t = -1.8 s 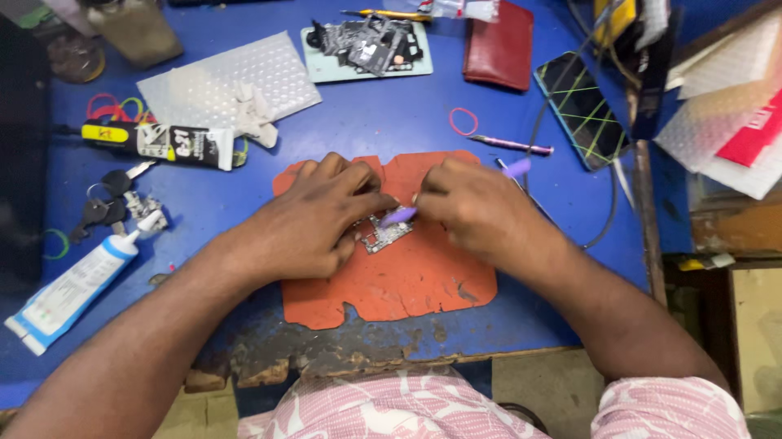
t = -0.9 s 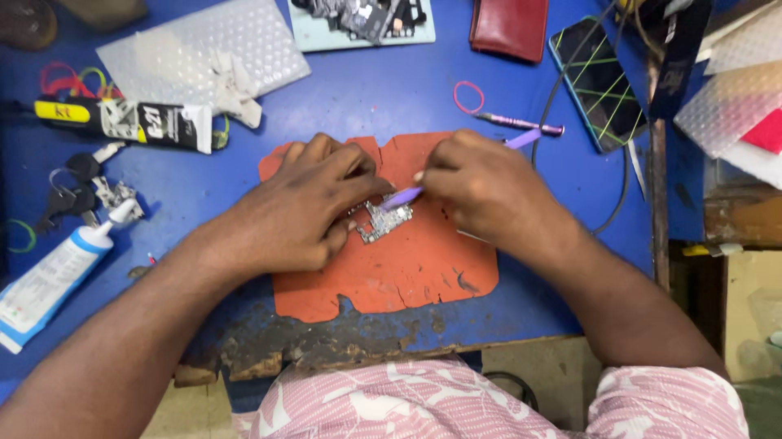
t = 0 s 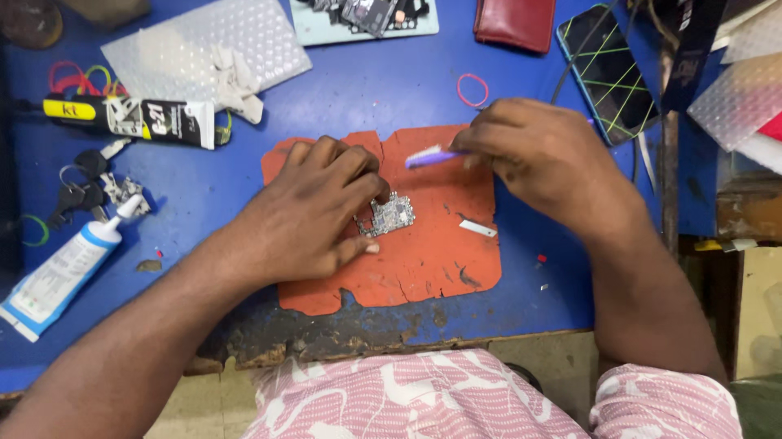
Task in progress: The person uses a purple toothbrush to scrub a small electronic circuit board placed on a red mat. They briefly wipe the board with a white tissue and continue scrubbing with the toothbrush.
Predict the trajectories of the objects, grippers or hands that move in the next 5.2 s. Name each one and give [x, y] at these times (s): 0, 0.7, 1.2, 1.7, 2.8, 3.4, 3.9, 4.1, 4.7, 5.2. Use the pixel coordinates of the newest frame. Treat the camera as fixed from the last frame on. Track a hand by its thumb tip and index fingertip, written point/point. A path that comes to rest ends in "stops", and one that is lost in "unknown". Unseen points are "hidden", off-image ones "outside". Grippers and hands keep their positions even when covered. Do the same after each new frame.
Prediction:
purple toothbrush: [450, 155] [459, 109] [456, 123] [467, 151] [425, 175] [434, 173] [417, 188] [412, 190] [396, 198] [418, 172]
small circuit board: [389, 216] [400, 198] [379, 210] [384, 220] [367, 220] [377, 213] stops
left hand: [371, 250]/[377, 195] [368, 220]/[382, 199] [385, 206]/[372, 162] [368, 244]/[396, 197] [331, 223]/[398, 152] [344, 222]/[411, 151] [339, 217]/[407, 152] [339, 217]/[399, 152] [343, 211]/[406, 144] [335, 219]/[399, 150]
right hand: [485, 151]/[464, 140] [494, 116]/[471, 99] [483, 120]/[477, 113] [480, 145]/[483, 133] [448, 159]/[438, 160] [474, 153]/[452, 159] [459, 190]/[440, 185] [451, 189]/[435, 190] [452, 198]/[423, 190] [454, 181]/[436, 174]

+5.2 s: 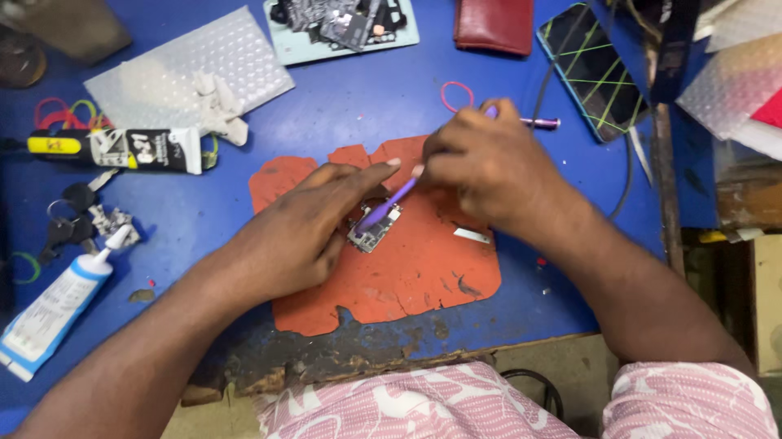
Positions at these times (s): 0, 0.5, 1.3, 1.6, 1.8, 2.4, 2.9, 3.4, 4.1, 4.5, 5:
purple toothbrush: [412, 183] [416, 179] [413, 196] [420, 188] [403, 210] [405, 209] [410, 200] [433, 180] [407, 200] [404, 205] [418, 191]
right hand: [448, 189]/[430, 184] [447, 171]/[427, 171] [439, 201]/[427, 192] [457, 192]/[435, 183] [452, 209]/[428, 207] [442, 207]/[427, 208] [440, 208]/[433, 202] [465, 165]/[449, 168] [450, 207]/[428, 197] [451, 211]/[428, 203] [454, 180]/[433, 177]

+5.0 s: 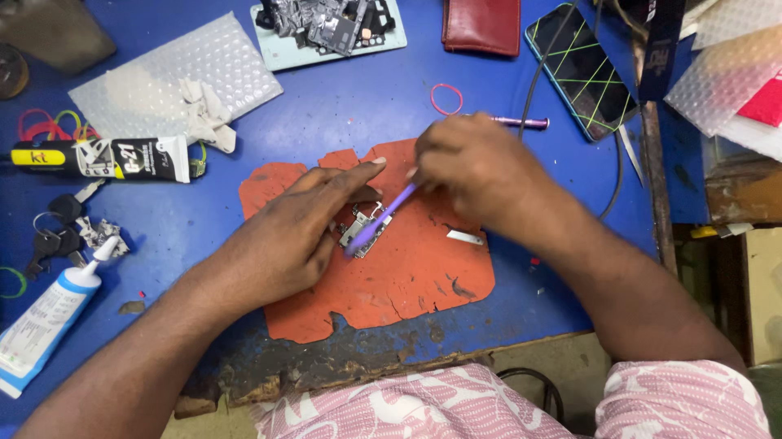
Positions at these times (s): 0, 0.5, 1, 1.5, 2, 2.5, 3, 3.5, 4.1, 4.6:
purple toothbrush: [408, 190] [428, 166] [408, 194] [412, 187] [427, 172] [415, 192] [411, 192] [424, 170] [417, 172] [417, 173]
right hand: [445, 178]/[423, 176] [453, 156]/[444, 157] [438, 190]/[428, 183] [447, 181]/[436, 180] [453, 163]/[445, 163] [452, 185]/[437, 184] [439, 193]/[432, 185] [452, 166]/[440, 160] [448, 174]/[436, 168] [442, 163]/[431, 163]

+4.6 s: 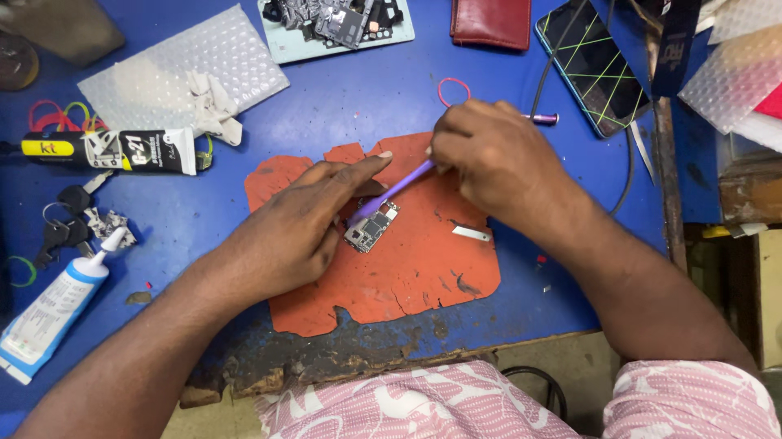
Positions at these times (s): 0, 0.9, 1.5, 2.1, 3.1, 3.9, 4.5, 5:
purple toothbrush: [424, 168] [419, 175] [414, 190] [409, 190] [426, 170] [406, 196] [412, 189] [408, 198]
right hand: [450, 158]/[438, 159] [452, 178]/[440, 172] [444, 194]/[437, 187] [445, 187]/[431, 186] [454, 172]/[440, 165] [440, 196]/[427, 193] stops

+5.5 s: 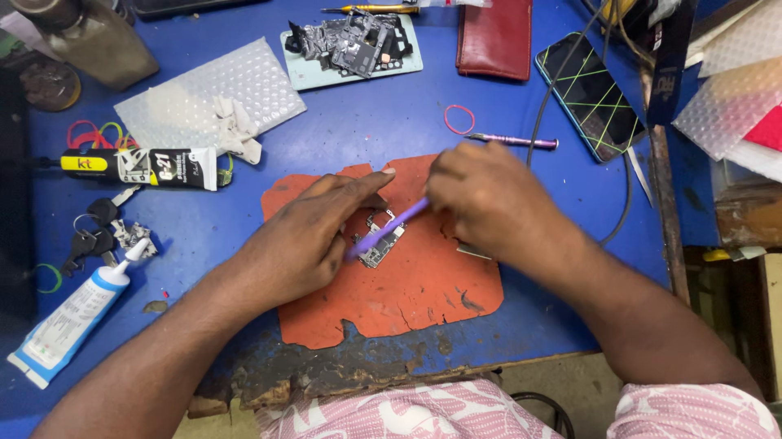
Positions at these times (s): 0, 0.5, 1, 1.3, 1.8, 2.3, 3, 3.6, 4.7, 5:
purple toothbrush: [419, 206] [431, 193] [431, 195] [431, 193] [425, 203] [427, 206] [443, 189] [440, 195] [425, 209] [424, 209]
right hand: [452, 214]/[441, 206] [456, 191]/[444, 187] [455, 189]/[445, 188] [454, 194]/[446, 190] [456, 205]/[444, 201] [464, 207]/[449, 203] [468, 180]/[454, 180] [469, 188]/[452, 185] [456, 215]/[444, 206] [454, 216]/[442, 207]

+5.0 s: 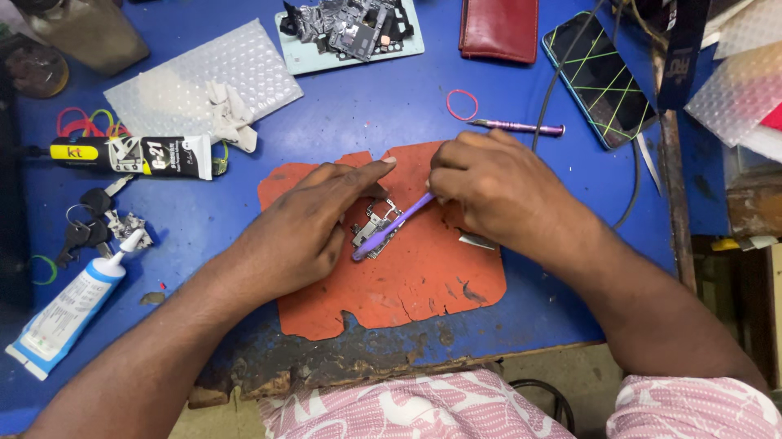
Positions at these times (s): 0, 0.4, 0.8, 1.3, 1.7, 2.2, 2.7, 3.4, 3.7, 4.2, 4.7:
purple toothbrush: [425, 199] [442, 181] [440, 183] [434, 193] [446, 177] [430, 201] [436, 190] [423, 209] [423, 207] [442, 183] [436, 196]
right hand: [456, 206]/[444, 197] [472, 173]/[457, 173] [473, 182]/[454, 175] [466, 189]/[450, 187] [468, 173]/[460, 171] [462, 204]/[452, 198] [471, 195]/[452, 183] [456, 212]/[440, 202] [457, 212]/[441, 200] [473, 184]/[458, 176] [464, 205]/[456, 194]

